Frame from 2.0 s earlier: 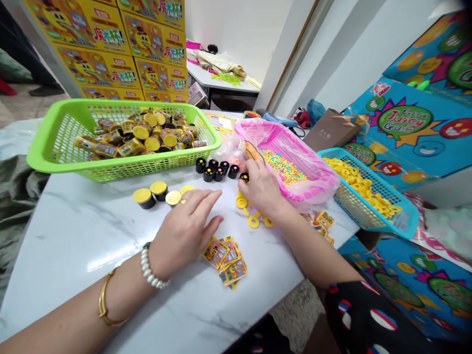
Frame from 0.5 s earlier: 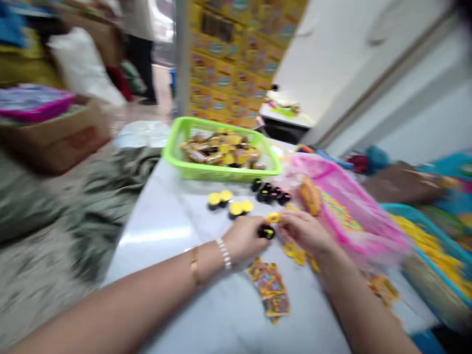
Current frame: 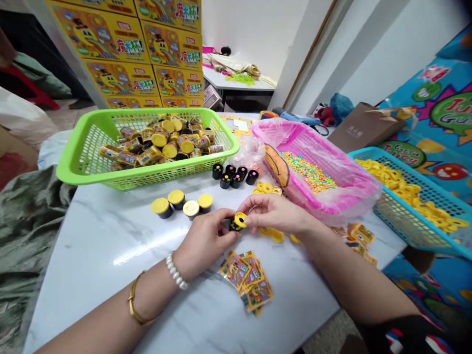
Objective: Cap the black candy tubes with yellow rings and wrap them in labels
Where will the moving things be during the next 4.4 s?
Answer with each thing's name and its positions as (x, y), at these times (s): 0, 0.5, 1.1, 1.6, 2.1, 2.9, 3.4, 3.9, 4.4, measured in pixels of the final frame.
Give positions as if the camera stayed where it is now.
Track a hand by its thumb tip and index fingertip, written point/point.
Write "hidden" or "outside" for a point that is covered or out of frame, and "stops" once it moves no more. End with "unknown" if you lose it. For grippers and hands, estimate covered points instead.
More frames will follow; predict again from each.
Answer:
left hand: (236, 234)/(242, 221) (239, 234)/(242, 220) (239, 235)/(245, 227) (241, 235)/(246, 227) (240, 236)/(247, 231) (241, 234)/(245, 225) (239, 236)/(247, 225) (243, 221)/(246, 228) (243, 232)/(242, 218)

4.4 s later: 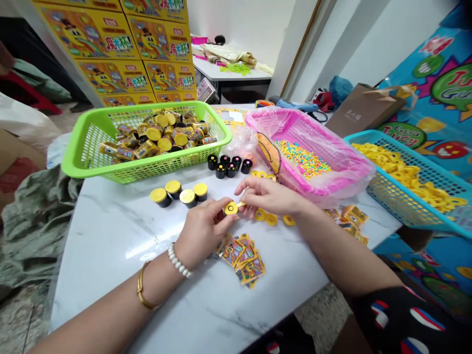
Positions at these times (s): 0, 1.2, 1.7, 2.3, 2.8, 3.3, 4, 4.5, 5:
black candy tube: (229, 212) (205, 199) (196, 193) stops
yellow ring cap: (231, 207) (206, 192) (195, 186) stops
black candy tube: (246, 165) (246, 165) (230, 205) (228, 207) (227, 207) (227, 208) (227, 210) (233, 212) (231, 212)
yellow ring cap: hidden hidden hidden (246, 210) (243, 195) (236, 191) (230, 207) stops
left hand: (235, 217)/(235, 205) (212, 196)/(206, 190) (227, 209)/(227, 193) (231, 215)/(229, 204) (228, 215)/(229, 204) (229, 215)/(232, 207) (231, 217)/(235, 214) (236, 205)/(241, 209) (237, 218)/(239, 207)
right hand: (238, 205)/(238, 200) (246, 171)/(244, 165) (239, 209)/(234, 201) (253, 213)/(253, 213) (246, 196)/(236, 196) (236, 198)/(234, 188) (224, 205)/(230, 203) (229, 203)/(234, 203) (229, 203)/(234, 202)

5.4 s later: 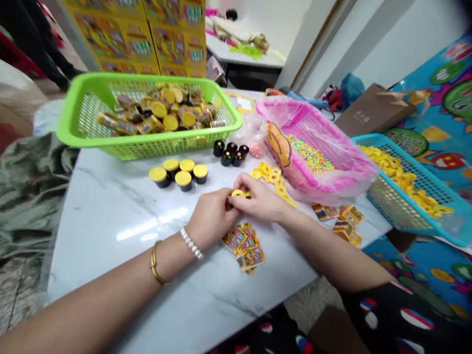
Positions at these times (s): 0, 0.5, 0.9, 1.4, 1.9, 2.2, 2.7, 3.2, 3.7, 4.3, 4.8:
black candy tube: (233, 201) (233, 201) (235, 201) (232, 202) (213, 192) stops
yellow ring cap: (238, 195) (235, 197) (238, 196) (235, 197) (214, 187) (213, 182) stops
black candy tube: (237, 159) (237, 159) (237, 159) (237, 159) (237, 159) (240, 162) (241, 202) (240, 206) stops
yellow ring cap: hidden hidden hidden hidden hidden hidden hidden (255, 200) (243, 207) stops
left hand: (238, 210)/(241, 205) (237, 203)/(240, 187) (239, 205)/(242, 191) (242, 208)/(242, 193) (220, 193)/(218, 187) (224, 190)/(225, 178) (243, 212)/(244, 199) (241, 215)/(246, 206) (244, 215)/(248, 216) stops
right hand: (232, 203)/(237, 196) (250, 194)/(243, 190) (250, 192)/(243, 186) (235, 197)/(242, 193) (248, 163)/(244, 159) (244, 164)/(242, 164) (262, 214)/(250, 209) (253, 201)/(254, 200) (237, 203)/(248, 202) (242, 200)/(248, 201) (240, 199)/(247, 201)

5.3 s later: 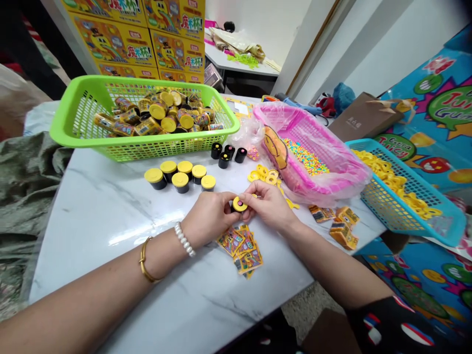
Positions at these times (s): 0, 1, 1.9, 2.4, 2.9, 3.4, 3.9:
black candy tube: (235, 206) (240, 208) (237, 209) (220, 201) (222, 193) (217, 190) (219, 197)
yellow ring cap: (240, 204) (241, 202) (238, 204) (222, 194) (223, 187) (219, 183) (220, 192)
black candy tube: (240, 155) (240, 155) (240, 155) (239, 154) (245, 191) (242, 212) (240, 216)
left hand: (243, 214)/(241, 215) (248, 213)/(243, 197) (240, 213)/(244, 203) (223, 202)/(222, 193) (223, 193)/(221, 193) (225, 191)/(218, 180) (224, 199)/(220, 186)
right hand: (236, 197)/(245, 200) (238, 195)/(245, 199) (234, 206)/(245, 198) (241, 154)/(243, 150) (245, 190)/(248, 181) (240, 217)/(243, 203) (216, 191)/(222, 188)

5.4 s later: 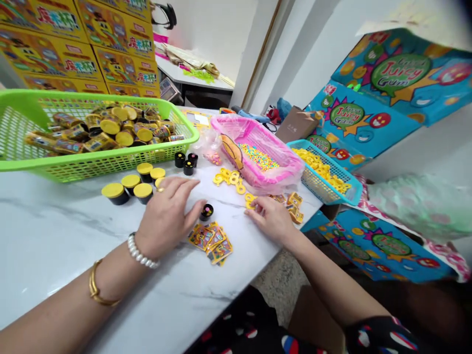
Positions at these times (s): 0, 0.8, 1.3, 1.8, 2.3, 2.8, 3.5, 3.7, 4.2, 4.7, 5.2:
black candy tube: (206, 211) (206, 211) (205, 213) (205, 215) (204, 214) (208, 218) (209, 214) (209, 212) (209, 216) (208, 213) (189, 211)
yellow ring cap: (251, 205) (215, 205) (208, 210) (209, 212) (207, 212) (209, 214) (211, 209) (210, 207) (210, 211) (209, 207) (189, 205)
left hand: (202, 202)/(202, 185) (210, 218)/(211, 211) (211, 219)/(212, 211) (204, 221)/(210, 218) (208, 221)/(204, 223) (210, 206)/(210, 224) (211, 215)/(210, 201) (213, 215)/(213, 214) (217, 220)/(216, 202) (211, 216)/(211, 207) (198, 212)/(180, 205)
right hand: (249, 213)/(253, 211) (218, 213)/(217, 204) (207, 217)/(208, 208) (207, 216)/(203, 208) (207, 219)/(202, 207) (206, 220)/(206, 211) (224, 204)/(219, 194) (218, 201)/(219, 203) (205, 207)/(211, 203) (209, 196)/(206, 195) (183, 170)/(193, 169)

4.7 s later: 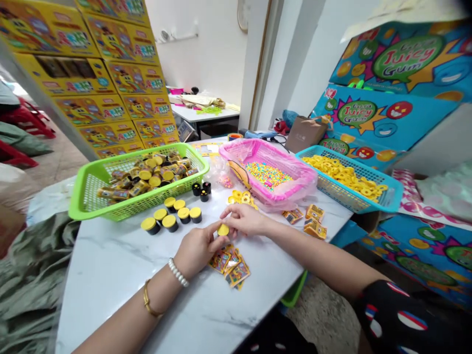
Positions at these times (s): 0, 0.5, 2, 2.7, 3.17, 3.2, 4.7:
black candy tube: (223, 235) (207, 235) (197, 227) stops
yellow ring cap: (223, 229) (206, 229) (196, 222) stops
black candy tube: (205, 195) (205, 195) (219, 231) (222, 232) (224, 232) (224, 232) (220, 233)
yellow ring cap: hidden hidden (245, 226) (231, 224) (230, 217) (230, 217) (221, 228)
left hand: (226, 238)/(226, 228) (215, 235)/(199, 229) (222, 237)/(218, 233) (224, 239)/(219, 236) (225, 239)/(220, 239) (225, 239)/(220, 239) (224, 234)/(223, 227)
right hand: (222, 218)/(221, 218) (200, 197)/(209, 195) (253, 233)/(245, 224) (236, 227)/(234, 228) (231, 216)/(225, 211) (230, 218)/(224, 214) (220, 227)/(224, 227)

